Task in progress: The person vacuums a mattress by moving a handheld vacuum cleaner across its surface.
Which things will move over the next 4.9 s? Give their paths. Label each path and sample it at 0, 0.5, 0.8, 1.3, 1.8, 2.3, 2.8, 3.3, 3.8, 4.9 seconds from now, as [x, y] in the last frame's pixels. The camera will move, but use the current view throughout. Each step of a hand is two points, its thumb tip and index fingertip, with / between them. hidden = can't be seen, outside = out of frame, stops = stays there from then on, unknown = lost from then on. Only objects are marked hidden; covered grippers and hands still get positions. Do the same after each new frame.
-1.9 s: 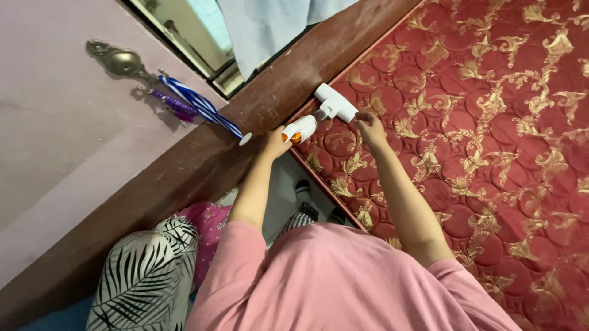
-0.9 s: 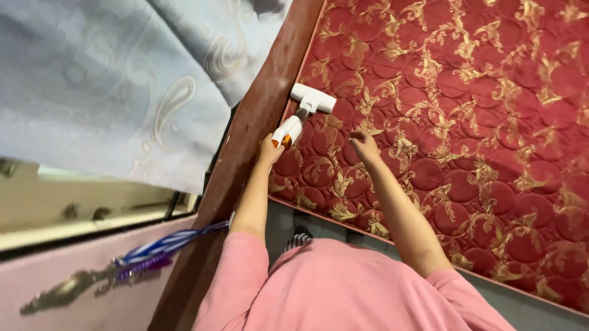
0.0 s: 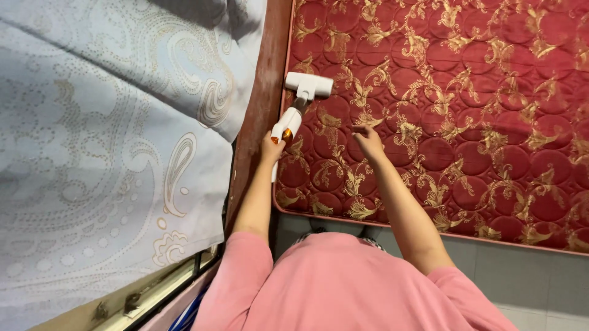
white and orange handheld vacuum cleaner: [294, 114] [298, 95] [298, 81] [315, 87] [327, 93] [326, 91] [330, 70] [336, 75] [336, 101] [347, 143]
left hand: [283, 141]/[278, 133] [294, 116]/[287, 106] [297, 102]/[289, 95] [319, 102]/[321, 107] [332, 111]/[332, 114] [313, 126]/[313, 120] [290, 134]/[288, 127] [307, 129]/[303, 118] [315, 136]/[315, 122] [332, 162]/[339, 146]
right hand: [354, 134]/[353, 127] [365, 129]/[366, 121] [376, 132]/[377, 126] [347, 131]/[349, 123] [338, 134]/[336, 134] [337, 124]/[338, 128] [336, 99]/[342, 102] [341, 106]/[344, 112] [341, 135]/[346, 140] [345, 180]/[350, 184]

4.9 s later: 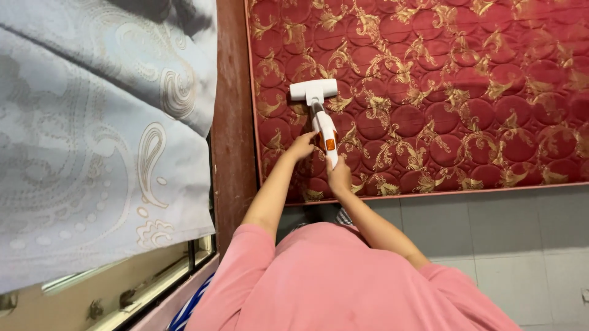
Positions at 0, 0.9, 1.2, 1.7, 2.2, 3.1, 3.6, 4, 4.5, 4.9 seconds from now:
white and orange handheld vacuum cleaner: [322, 120] [331, 85] [331, 73] [334, 57] [338, 51] [346, 90] [346, 106] [348, 122] [355, 147] [366, 166]
left hand: [314, 144]/[318, 128] [314, 127]/[323, 105] [315, 118]/[325, 95] [319, 116]/[322, 95] [311, 114]/[313, 93] [309, 128]/[314, 107] [310, 139]/[316, 120] [319, 156]/[319, 133] [331, 173]/[332, 152] [343, 194]/[344, 173]
right hand: [327, 157]/[335, 161] [335, 121]/[340, 126] [336, 108]/[341, 114] [339, 88]/[346, 95] [345, 80]/[350, 86] [355, 114]/[359, 118] [357, 129]/[359, 136] [362, 144]/[363, 153] [368, 169]/[369, 174] [379, 189]/[378, 192]

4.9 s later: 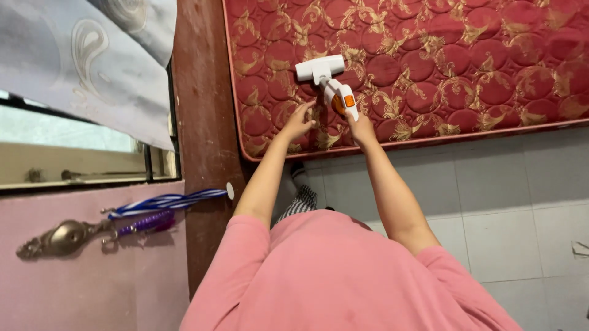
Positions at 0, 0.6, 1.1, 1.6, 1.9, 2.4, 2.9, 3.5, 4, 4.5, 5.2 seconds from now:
white and orange handheld vacuum cleaner: [334, 89] [347, 128] [349, 157] [362, 137] [361, 129] [356, 118] [360, 122] [362, 160] [354, 140] [354, 99] [349, 77]
left hand: [315, 122]/[315, 100] [330, 155]/[331, 135] [341, 178]/[344, 155] [343, 168]/[356, 144] [337, 159]/[355, 138] [347, 128]/[346, 125] [355, 128]/[355, 118] [360, 166]/[356, 153] [352, 149]/[348, 136] [353, 112]/[351, 101] [347, 93]/[346, 80]
right hand: [347, 110]/[349, 117] [361, 152]/[360, 160] [365, 183]/[369, 184] [375, 168]/[379, 174] [374, 159]/[377, 168] [365, 150]/[369, 158] [371, 154]/[373, 161] [380, 201]/[380, 205] [374, 179]/[377, 181] [367, 133]/[371, 142] [361, 109]/[363, 118]

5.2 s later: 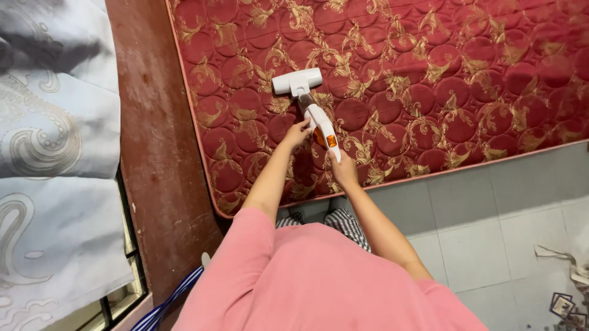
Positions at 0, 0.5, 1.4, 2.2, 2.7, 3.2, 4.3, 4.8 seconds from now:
white and orange handheld vacuum cleaner: [315, 114] [315, 107] [334, 72] [334, 72] [327, 75] [318, 51] [342, 48] [352, 65]
left hand: [314, 128]/[313, 114] [313, 123]/[312, 109] [328, 97]/[330, 78] [326, 97]/[329, 78] [320, 102]/[324, 81] [313, 87]/[317, 60] [325, 82]/[326, 59] [334, 98]/[342, 79]
right hand: [329, 150]/[331, 156] [328, 144]/[331, 144] [355, 102]/[358, 112] [353, 101]/[354, 103] [346, 107]/[348, 106] [340, 79]/[346, 86] [358, 76]/[364, 85] [364, 100]/[367, 106]

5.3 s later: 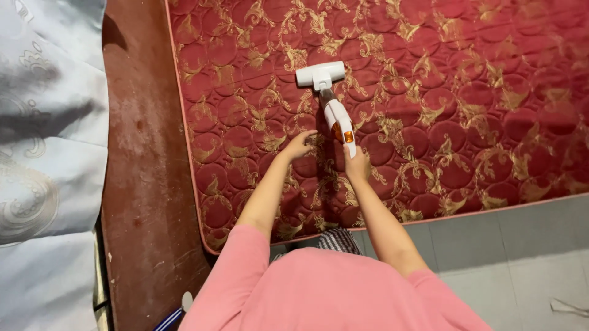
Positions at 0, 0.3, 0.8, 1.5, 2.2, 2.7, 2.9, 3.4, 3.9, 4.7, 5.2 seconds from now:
white and orange handheld vacuum cleaner: [335, 109] [332, 93] [334, 85] [339, 133] [343, 153] [358, 154] [353, 165] [358, 192] [351, 208] [352, 154] [351, 109]
left hand: [314, 149]/[319, 130] [309, 149]/[312, 129] [304, 150]/[302, 129] [301, 165]/[303, 146] [305, 180]/[308, 159] [325, 199]/[323, 176] [330, 217]/[326, 195] [330, 236]/[326, 214] [334, 230]/[336, 209] [318, 201]/[318, 179] [316, 167]/[314, 146]
right hand: [344, 145]/[351, 152] [344, 125]/[352, 132] [347, 113]/[353, 121] [349, 164]/[356, 169] [350, 188]/[356, 193] [369, 182]/[376, 184] [366, 190]/[374, 192] [371, 213]/[376, 210] [373, 234]/[378, 234] [365, 178]/[372, 180] [363, 135]/[369, 137]

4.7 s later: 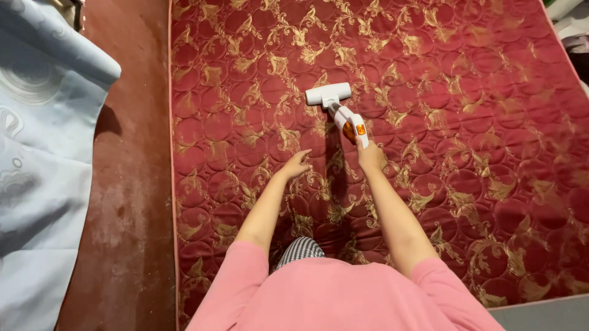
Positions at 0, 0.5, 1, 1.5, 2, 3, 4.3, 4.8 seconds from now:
white and orange handheld vacuum cleaner: [343, 116] [342, 83] [336, 80] [341, 89] [337, 82] [325, 40] [308, 106] [306, 110]
left hand: [313, 167]/[313, 148] [311, 138]/[310, 121] [317, 123]/[317, 108] [328, 120]/[330, 103] [316, 119]/[313, 108] [294, 111]/[290, 104] [298, 125]/[293, 114] [293, 135]/[289, 123]
right hand: [358, 137]/[365, 146] [354, 103]/[361, 111] [352, 98]/[358, 109] [360, 104]/[365, 119] [353, 100]/[358, 111] [339, 55]/[342, 72] [324, 113]/[330, 130] [321, 122]/[324, 128]

